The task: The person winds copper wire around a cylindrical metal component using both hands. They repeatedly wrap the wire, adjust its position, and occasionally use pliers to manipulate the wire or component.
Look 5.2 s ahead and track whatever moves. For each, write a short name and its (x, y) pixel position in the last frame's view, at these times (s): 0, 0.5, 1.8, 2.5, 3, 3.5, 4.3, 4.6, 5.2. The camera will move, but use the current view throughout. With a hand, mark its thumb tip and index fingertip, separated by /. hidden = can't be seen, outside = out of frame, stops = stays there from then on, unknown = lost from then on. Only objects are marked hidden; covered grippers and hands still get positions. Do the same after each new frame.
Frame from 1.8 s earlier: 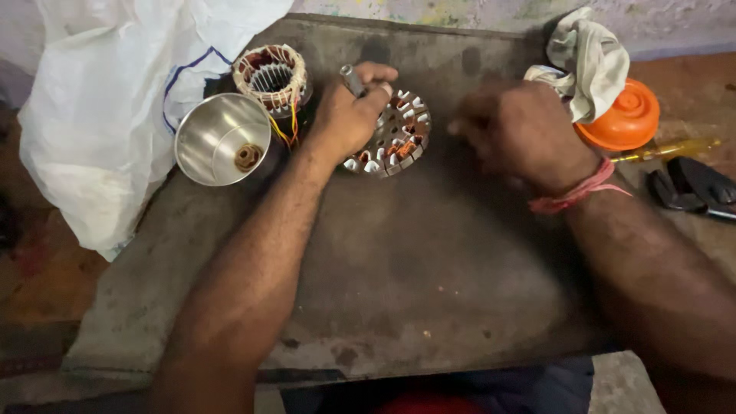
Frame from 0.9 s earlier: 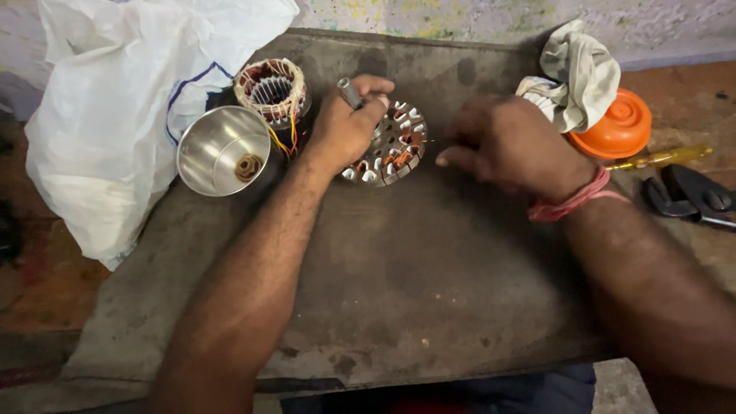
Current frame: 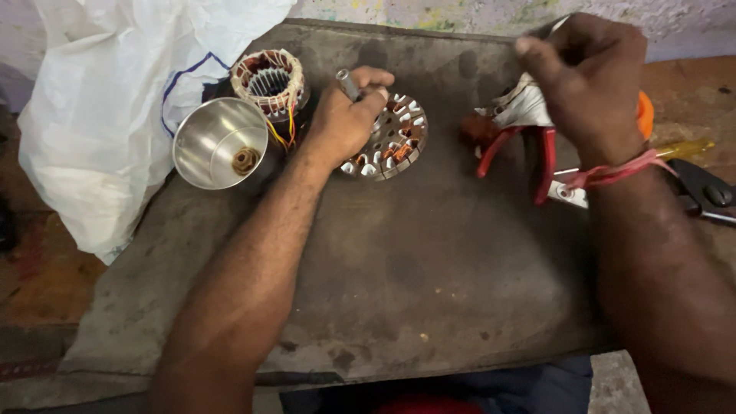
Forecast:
left hand: (382, 95)/(389, 82) (383, 94)/(389, 79) (381, 93)/(390, 78) (449, 140)/(419, 110) (395, 82)/(383, 100) (340, 59)/(336, 64) (398, 94)/(374, 102) (386, 102)/(354, 116) (382, 102)/(359, 124)
right hand: (522, 41)/(537, 61) (446, 145)/(446, 107) (451, 100)/(452, 96) (527, 58)/(502, 42) (560, 21)/(552, 39) unknown

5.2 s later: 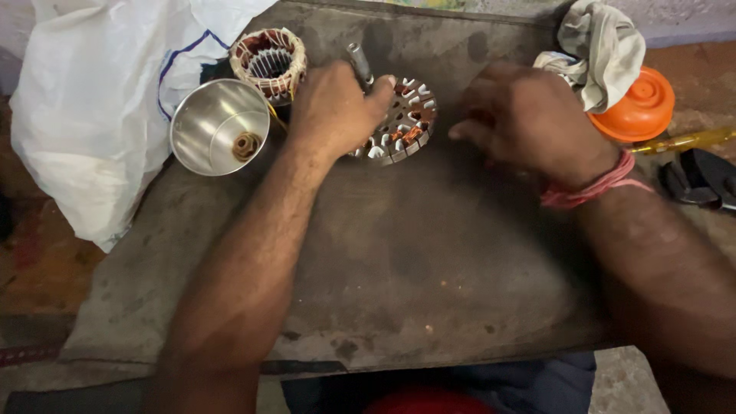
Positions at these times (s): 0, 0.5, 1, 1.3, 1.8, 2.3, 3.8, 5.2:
slotted metal stator with shaft: (388, 118) (385, 118) (388, 119) (388, 117) (386, 118) (387, 119) (388, 118) (372, 116)
bundle of copper wire: (489, 114) (489, 114) (489, 114) (489, 114) (489, 114) (489, 114) (489, 114) (499, 82)
left hand: (388, 85)/(363, 108) (389, 79)/(373, 87) (388, 80)/(374, 95) (388, 80)/(374, 90) (388, 80)/(379, 96) (389, 79)/(376, 87) (387, 75)/(375, 93) (483, 151)/(485, 54)
right hand: (457, 129)/(465, 106) (460, 118)/(474, 106) (457, 138)/(466, 154) (516, 38)/(503, 77) (466, 132)/(477, 112) (459, 143)/(458, 151) (507, 61)/(504, 71) (501, 83)/(496, 63)

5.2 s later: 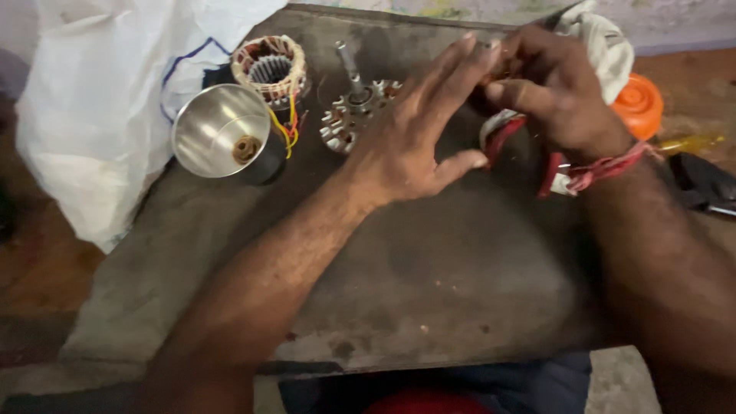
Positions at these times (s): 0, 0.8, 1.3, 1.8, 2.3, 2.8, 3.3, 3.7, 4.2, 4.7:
bundle of copper wire: (495, 87) (430, 80) (421, 73) (454, 89) (430, 101) (400, 95) (428, 99) (440, 90) (430, 65) (470, 112)
left hand: (479, 154)/(480, 61) (456, 94)/(430, 49) (448, 84)/(418, 43) (452, 132)/(457, 46) (449, 100)/(445, 48) (414, 87)/(407, 79) (449, 110)/(450, 70) (431, 109)/(455, 60) (446, 83)/(428, 40) (457, 130)/(460, 90)
right hand: (497, 89)/(492, 69) outside/(580, 8) (514, 63)/(507, 47) (459, 126)/(452, 52) (477, 148)/(432, 74) (521, 70)/(505, 25) (412, 164)/(430, 46) (441, 119)/(476, 25) (440, 143)/(440, 118) (489, 69)/(481, 86)

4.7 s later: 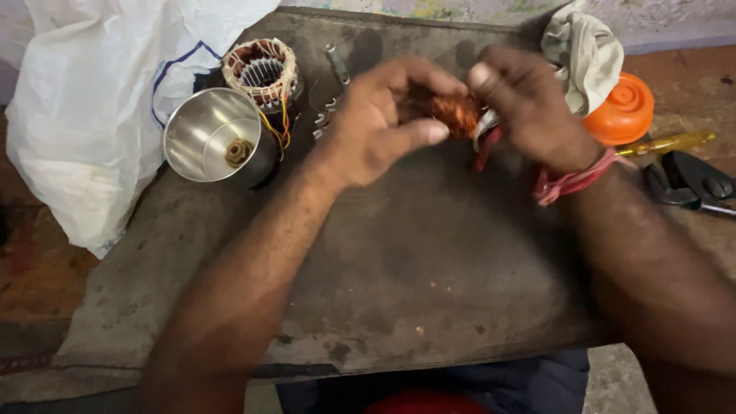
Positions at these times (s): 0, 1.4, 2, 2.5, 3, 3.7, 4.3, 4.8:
bundle of copper wire: (455, 115) (413, 63) (439, 85) (443, 115) (446, 86) (462, 104) (471, 97) hidden
left hand: (444, 132)/(446, 92) (421, 83)/(405, 52) (429, 104)/(422, 72) (445, 129)/(451, 102) (435, 102)/(428, 69) (443, 128)/(451, 77) (413, 88)/(416, 62) (351, 54)/(349, 23)
right hand: (475, 71)/(468, 88) (450, 129)/(449, 116) (452, 106)/(449, 98) (491, 108)/(478, 106) (482, 89)/(448, 69) (465, 110)/(449, 93) (450, 108)/(445, 93) (430, 113)/(454, 105)

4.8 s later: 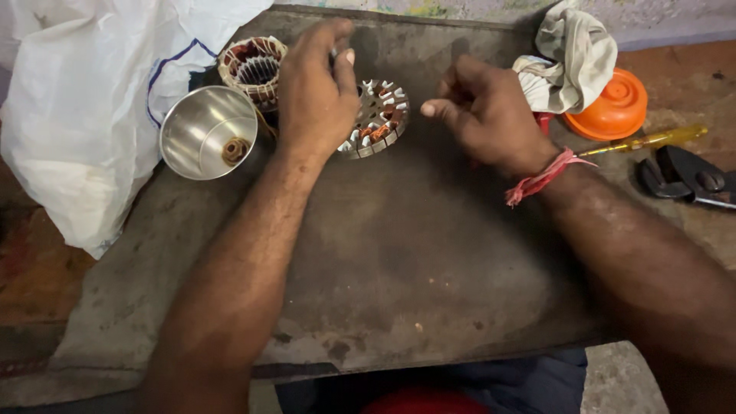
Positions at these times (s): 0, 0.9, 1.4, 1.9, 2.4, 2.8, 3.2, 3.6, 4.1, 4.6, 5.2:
bundle of copper wire: hidden hidden (439, 142) (454, 170) stops
right hand: (426, 109)/(450, 102) (428, 97)/(436, 101) (420, 174)/(426, 147) (412, 142)/(414, 137) (447, 135)/(439, 122) (454, 104)/(456, 88) (419, 135)/(423, 121) (431, 96)/(445, 92) (424, 140)/(431, 146) (463, 73)/(478, 65) (422, 122)/(435, 114)

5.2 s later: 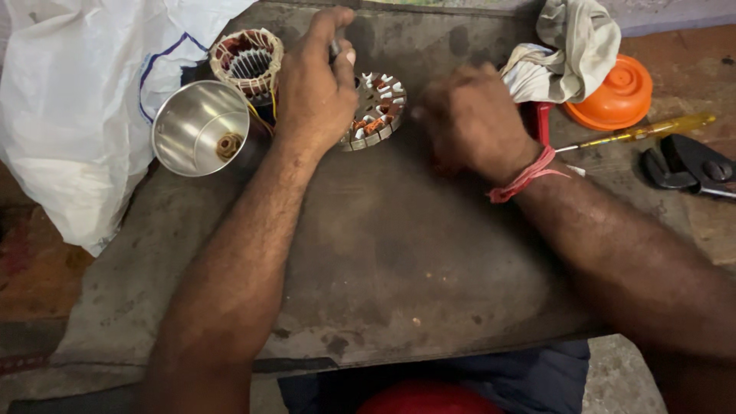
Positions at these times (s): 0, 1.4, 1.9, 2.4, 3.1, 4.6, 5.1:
slotted metal stator with shaft: (363, 110) (361, 109) (366, 93) stops
left hand: (345, 52)/(344, 14) (369, 60)/(354, 90) (369, 36)/(358, 70) (366, 40)/(355, 71) stops
right hand: (418, 114)/(431, 106) (415, 128)/(432, 96) (420, 114)/(433, 110) (422, 118)/(423, 129) (425, 99)/(421, 77) (420, 114)/(430, 83) (420, 110)/(435, 117)

